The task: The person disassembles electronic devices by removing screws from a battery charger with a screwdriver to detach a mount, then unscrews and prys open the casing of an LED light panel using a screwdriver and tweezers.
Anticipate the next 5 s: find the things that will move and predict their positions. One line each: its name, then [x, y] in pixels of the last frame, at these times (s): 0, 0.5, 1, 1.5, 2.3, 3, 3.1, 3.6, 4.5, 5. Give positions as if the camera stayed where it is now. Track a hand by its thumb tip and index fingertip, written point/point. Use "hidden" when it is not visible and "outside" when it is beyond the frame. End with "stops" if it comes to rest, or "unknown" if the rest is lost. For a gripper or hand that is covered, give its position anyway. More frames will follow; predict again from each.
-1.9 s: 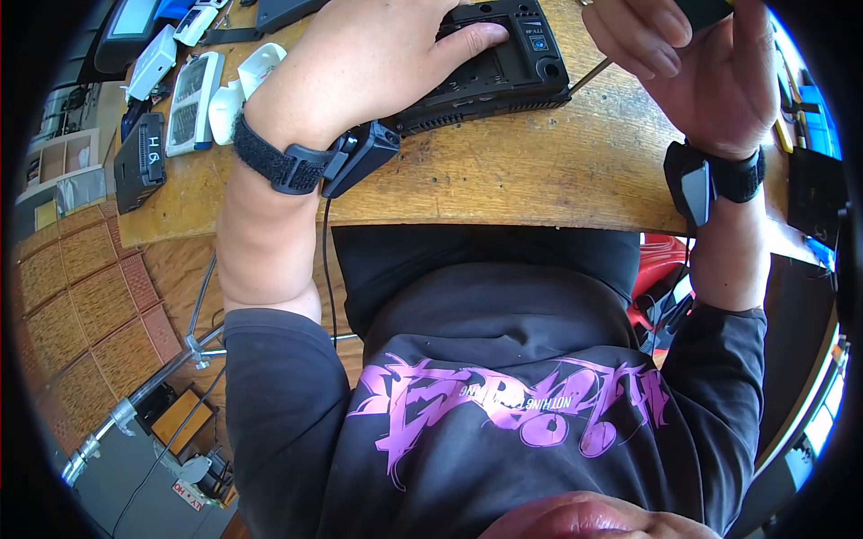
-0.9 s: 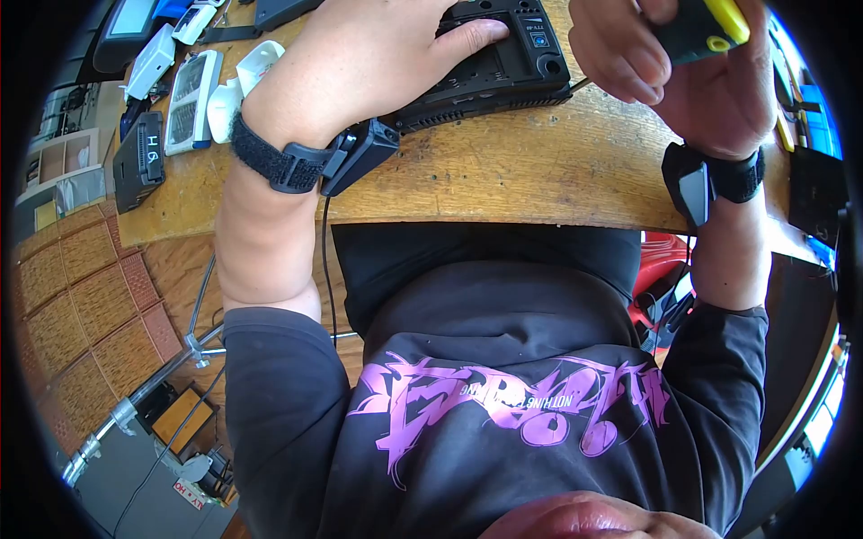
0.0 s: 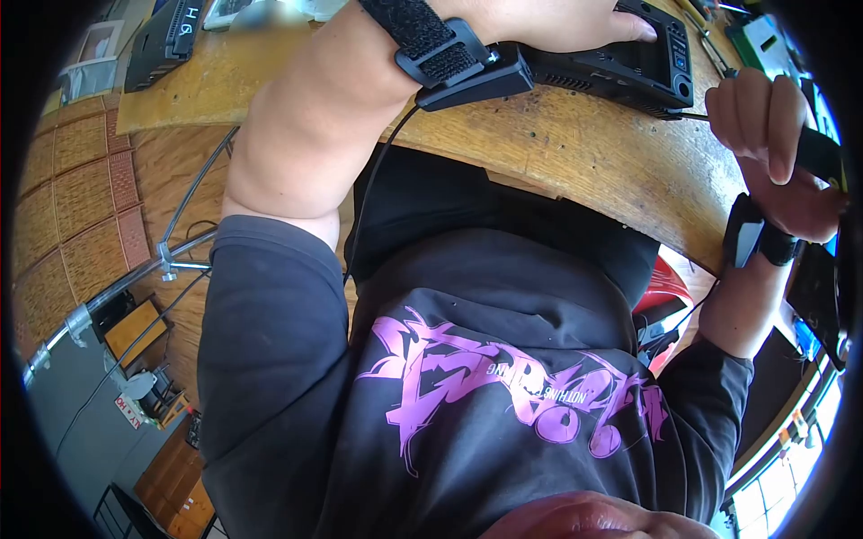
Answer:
green and yellow screwdriver: [796, 146] [807, 130] [786, 131] [786, 127] [786, 109] [783, 136] [783, 138] [784, 153] [614, 244] [670, 287]
black LED light panel with open battery compartment: [614, 61] [620, 59] [620, 54] [629, 52] [633, 54] [632, 53] [631, 51] [631, 52] [632, 63] [653, 56]
left hand: [640, 26]/outside [647, 27]/outside [647, 25]/outside [652, 28]/outside [653, 29]/outside [655, 30]/outside [655, 30]/outside [653, 28]/outside [652, 32]/outside [662, 29]/outside

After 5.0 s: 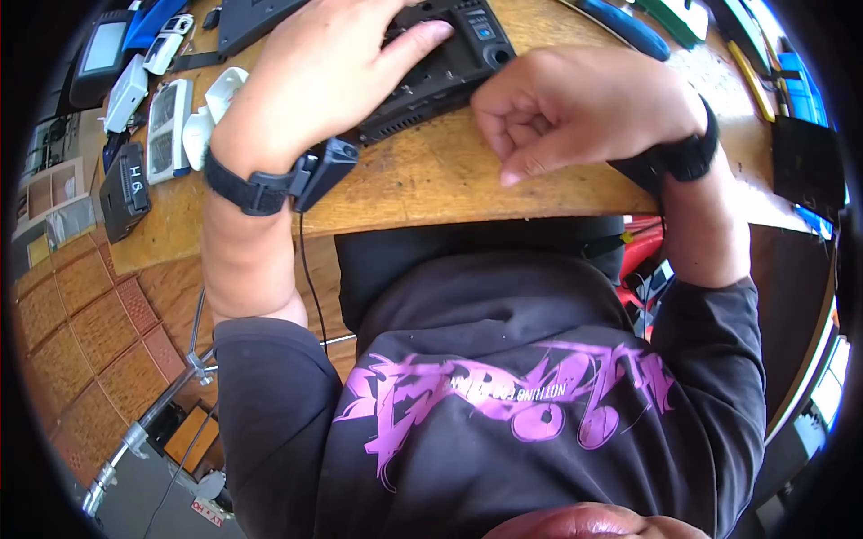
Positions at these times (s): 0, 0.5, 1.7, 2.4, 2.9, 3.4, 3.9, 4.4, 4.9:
green and yellow screwdriver: [611, 243] [611, 243] hidden outside outside outside outside outside outside
left hand: [438, 29]/[405, 15] [452, 27]/[430, 1] [625, 278]/[637, 282] outside [590, 35]/outside unknown
right hand: [513, 179]/[529, 150] [532, 178]/[542, 155] [662, 90]/[635, 75] outside outside unknown

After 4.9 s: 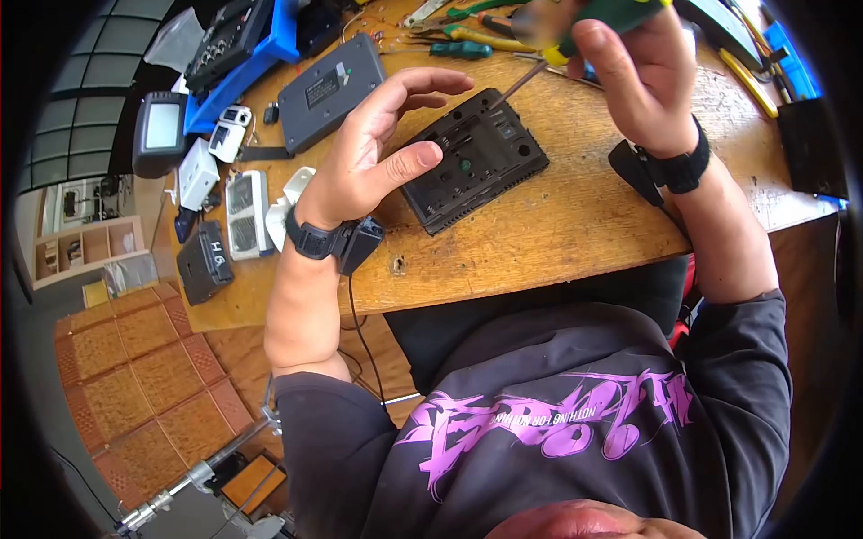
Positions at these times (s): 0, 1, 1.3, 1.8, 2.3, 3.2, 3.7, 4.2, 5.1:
green and yellow screwdriver: [569, 44] [513, 119] [529, 106] [558, 59] [529, 99] [530, 120] [516, 130] [511, 138] [543, 135]
black LED light panel with open battery compartment: [472, 159] [485, 173] [486, 174] [485, 159] [448, 127] [458, 137] stops
left hand: [448, 152]/[459, 76] [463, 156]/[480, 117] [461, 149]/[476, 110] [442, 129]/[460, 91] [398, 117]/[423, 63] [463, 150]/[452, 91] [464, 153]/[452, 95] [465, 156]/[444, 102] [454, 159]/[428, 98]
right hand: [589, 33]/outside [521, 120]/[505, 22] [541, 101]/[520, 8] [589, 27]/outside [538, 107]/outside [520, 137]/[524, 31] [500, 137]/[518, 16] [519, 150]/[514, 63] [616, 148]/[547, 36]

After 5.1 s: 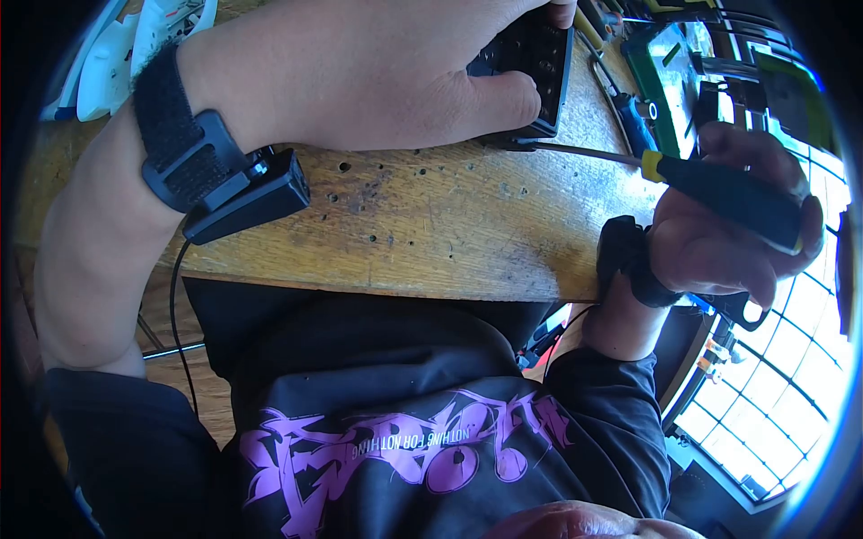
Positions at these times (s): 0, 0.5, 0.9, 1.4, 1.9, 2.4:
green and yellow screwdriver: [670, 171] [667, 163] [673, 150] stops
left hand: [512, 84]/outside [518, 91]/outside [534, 100]/[565, 8] [551, 125]/[542, 36] [553, 123]/[542, 35] [549, 115]/[543, 28]
right hand: [767, 281]/[812, 187] [775, 276]/[814, 185] [794, 246]/[813, 165] [796, 253]/[809, 151] [793, 227]/[808, 137] [795, 218]/[806, 150]

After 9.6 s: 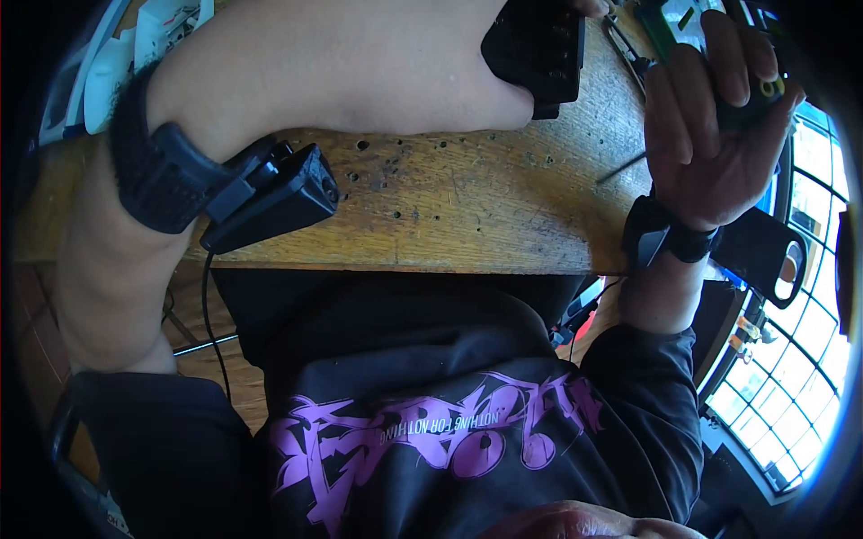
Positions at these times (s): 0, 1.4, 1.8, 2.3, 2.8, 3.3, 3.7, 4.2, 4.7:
green and yellow screwdriver: [715, 121] [689, 122] [693, 119] [696, 119] [714, 107] [738, 122] [700, 85] [704, 88] [702, 79]
black LED light panel with open battery compartment: [534, 51] [543, 10] outside outside outside [542, 29] [544, 45] [534, 37] [524, 36]
left hand: [526, 105]/[587, 3] [516, 75]/[547, 80] [481, 62]/[524, 77] [491, 60]/[524, 65] [500, 76]/[596, 48] [494, 98]/[568, 25] [523, 110]/[633, 38] [532, 96]/[630, 26] [524, 92]/[627, 21]
right hand: [796, 104]/[763, 84] [785, 78]/[724, 45] [779, 73]/[726, 44] [780, 75]/[727, 46] [781, 79]/[757, 60] [767, 115]/[762, 66] [726, 57]/[709, 29] [777, 123]/[738, 44] [779, 114]/[732, 37]

